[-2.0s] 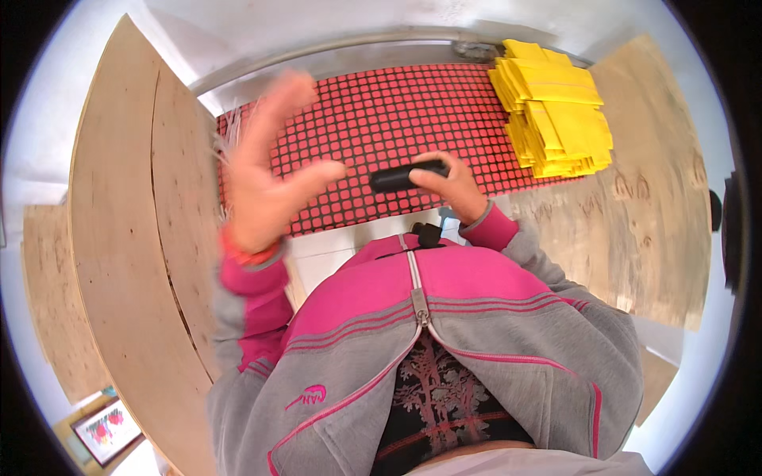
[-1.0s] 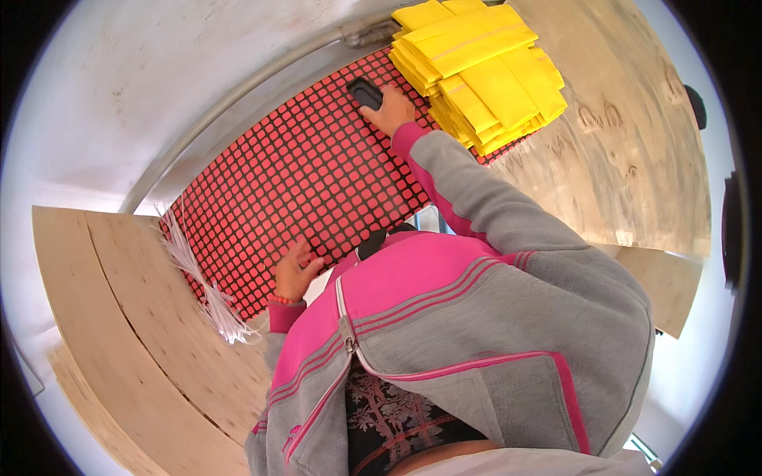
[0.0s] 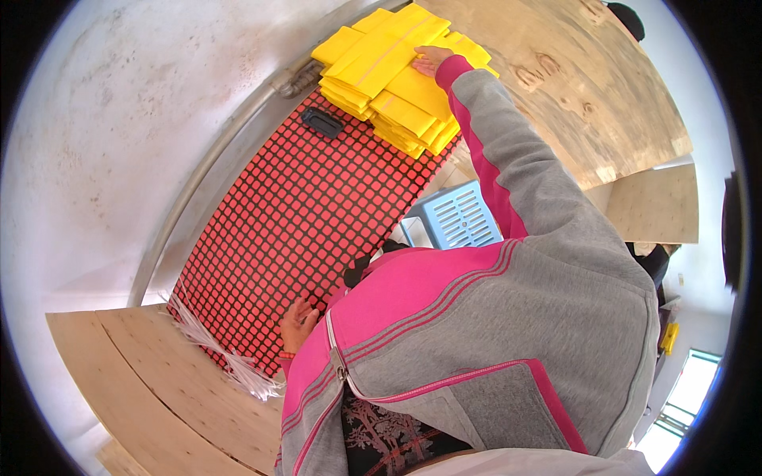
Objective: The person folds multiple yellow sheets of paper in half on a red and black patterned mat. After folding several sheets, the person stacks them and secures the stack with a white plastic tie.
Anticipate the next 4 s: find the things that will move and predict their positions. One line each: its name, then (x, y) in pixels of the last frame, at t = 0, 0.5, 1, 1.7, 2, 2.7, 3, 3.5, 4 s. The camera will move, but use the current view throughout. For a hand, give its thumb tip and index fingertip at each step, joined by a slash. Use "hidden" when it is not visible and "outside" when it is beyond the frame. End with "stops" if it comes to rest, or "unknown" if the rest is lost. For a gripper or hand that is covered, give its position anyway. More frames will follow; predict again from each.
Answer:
folded yellow sheet with pink stripe: (383, 50) (385, 44) (387, 64) (389, 108) (305, 178) (273, 247) stops
left hand: (315, 312)/(302, 299) (315, 306)/(307, 297) (319, 207)/(316, 201) (380, 139)/(387, 133) (322, 230)/(317, 215) (293, 284)/(293, 277) (285, 294)/(285, 298) (282, 273)/(264, 262) (288, 266)/(267, 263)
right hand: (414, 47)/(418, 54) (404, 41)/(406, 44) (411, 56)/(404, 55) (416, 89)/(408, 88) (325, 162)/(317, 156) (290, 226)/(288, 227) (293, 224)/(293, 222) (325, 235)/(325, 229) (292, 235)/(290, 226)

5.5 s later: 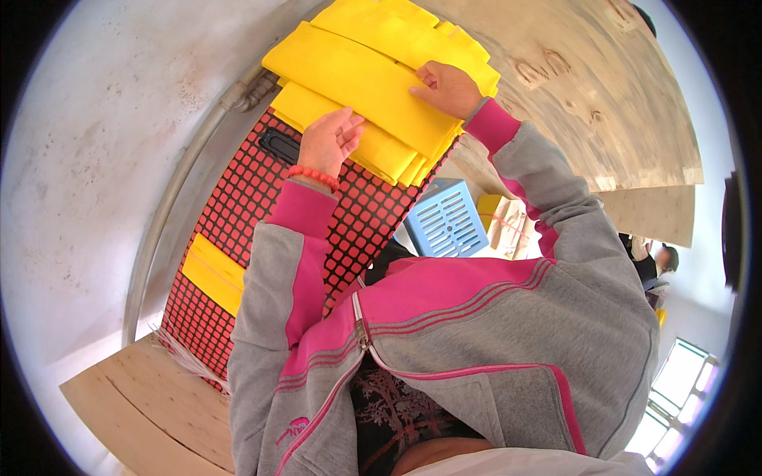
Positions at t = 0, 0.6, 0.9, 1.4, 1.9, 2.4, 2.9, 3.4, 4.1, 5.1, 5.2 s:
folded plain yellow sheet: (361, 83) (324, 170) (272, 241) (243, 312) (249, 307) (256, 308) (261, 311) (264, 310) (266, 306) (258, 296) (258, 296)
left hand: (343, 111)/(352, 111) (321, 179)/(331, 158) unknown
right hand: (415, 91)/(423, 80) (373, 128)/(366, 142) (251, 171)/(246, 182) (215, 265)/(218, 263) (224, 258)/(226, 255) (226, 255)/(229, 250) (228, 259)/(229, 258) (231, 261)/(230, 259) (234, 259)/(239, 251) (254, 257)/(256, 248) (254, 257)/(256, 248)

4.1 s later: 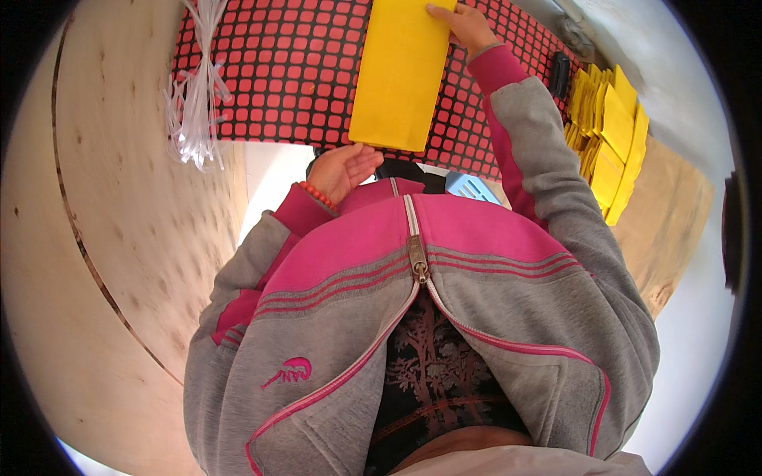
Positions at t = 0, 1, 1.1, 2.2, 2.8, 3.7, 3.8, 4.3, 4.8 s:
folded plain yellow sheet: (633, 162) (633, 162) (633, 162) (633, 162) (633, 162) (633, 162) (633, 162) (622, 155) (609, 149)
left hand: (357, 142)/(371, 148) outside outside outside outside (392, 22)/outside (388, 24)/outside (380, 17)/outside (373, 13)/outside
right hand: (431, 9)/(430, 12) (445, 34)/(447, 33) (444, 33)/(445, 34) (436, 24)/(437, 29) (439, 25)/(441, 29) (453, 33)/(449, 36) (474, 57)/(472, 57) (622, 184)/(621, 185) (614, 172)/(614, 176)

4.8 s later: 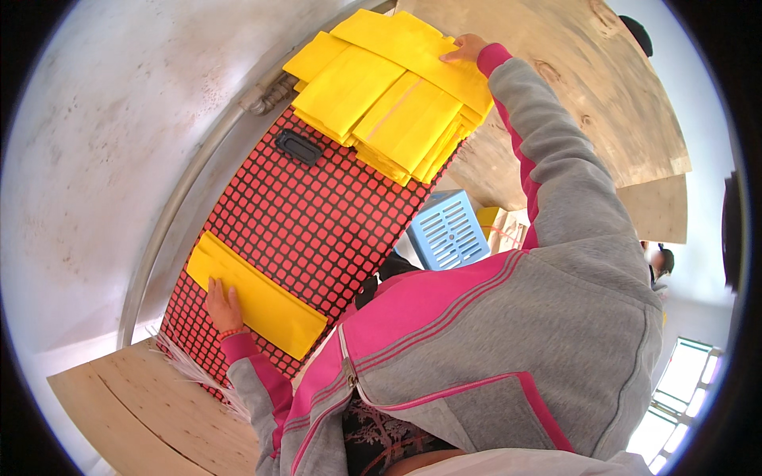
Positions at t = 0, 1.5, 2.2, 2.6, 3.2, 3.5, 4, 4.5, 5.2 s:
folded plain yellow sheet: (417, 52) (286, 253) (259, 294) (260, 290) (265, 290) (268, 294) (269, 296) (262, 285) (254, 288)
left hand: (231, 290)/(217, 280) (304, 304)/(303, 282) (284, 335)/(287, 322) (287, 337)/(290, 326) (303, 343)/(307, 332) (309, 344)/(316, 331) (311, 343)/(318, 331) (312, 341)/(320, 331) (303, 348)/(306, 344)
right hand: (442, 57)/(452, 51) (273, 195)/(266, 197) (223, 261)/(225, 255) (225, 256)/(228, 250) (227, 254)/(229, 247) (225, 255)/(226, 252) (223, 261)/(225, 258) (229, 250)/(234, 239) (251, 255)/(254, 242)

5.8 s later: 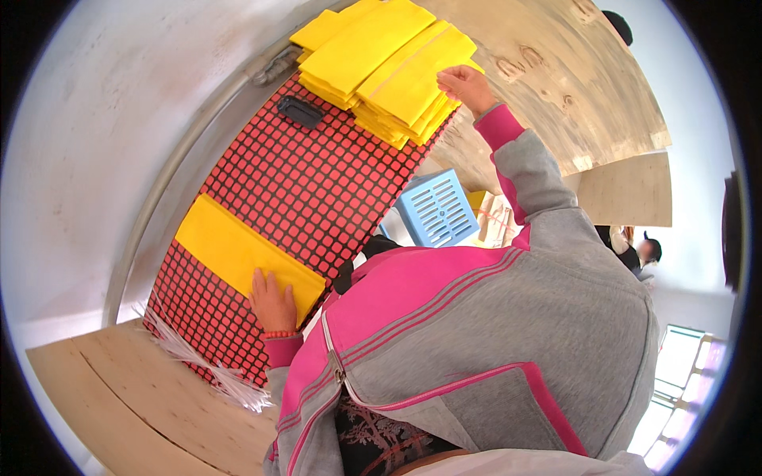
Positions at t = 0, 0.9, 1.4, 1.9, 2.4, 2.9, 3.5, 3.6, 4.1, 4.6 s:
folded yellow sheet with pink stripe: (417, 71) (413, 71) (429, 78) (297, 154) (251, 250) (247, 245) (246, 254) (247, 254) (249, 257) (269, 235)
left hand: (288, 289)/(271, 274) (283, 293)/(267, 277) (274, 289)/(254, 274) (269, 256)/(282, 228) (283, 290)/(282, 275) (286, 297)/(286, 284) (285, 306)/(286, 294) (286, 306)/(287, 295) (296, 319)/(297, 312) (289, 324)/(284, 320)
right hand: (437, 77)/(437, 78) (436, 59)/(435, 62) (450, 59)/(443, 54) (303, 119)/(286, 112) (231, 202)/(228, 210) (212, 196)/(212, 199) (210, 209)/(212, 211) (211, 209)/(212, 211) stops

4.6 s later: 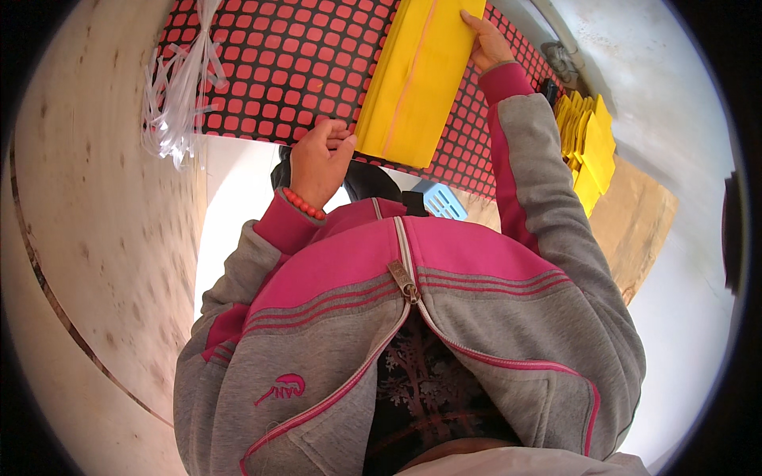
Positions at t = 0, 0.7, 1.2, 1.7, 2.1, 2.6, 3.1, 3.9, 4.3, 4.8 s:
folded yellow sheet with pink stripe: (421, 74) (431, 71) (433, 63) (421, 77) (418, 82) stops
left hand: (352, 138)/(344, 127) (387, 142)/(378, 129) (389, 147)/(378, 128) (351, 158)/(344, 158) (355, 148)/(353, 151) (353, 144)/(355, 147) (354, 143)/(355, 146) (354, 144)/(355, 147) (354, 144)/(357, 146) (362, 144)/(358, 149)
right hand: (466, 13)/(453, 9) (469, 15)/(457, 12) (470, 16)/(458, 13) (462, 13)/(449, 10) (461, 15)/(446, 12) (459, 15)/(445, 15) (460, 17)/(444, 15) (453, 73)/(438, 70) stops

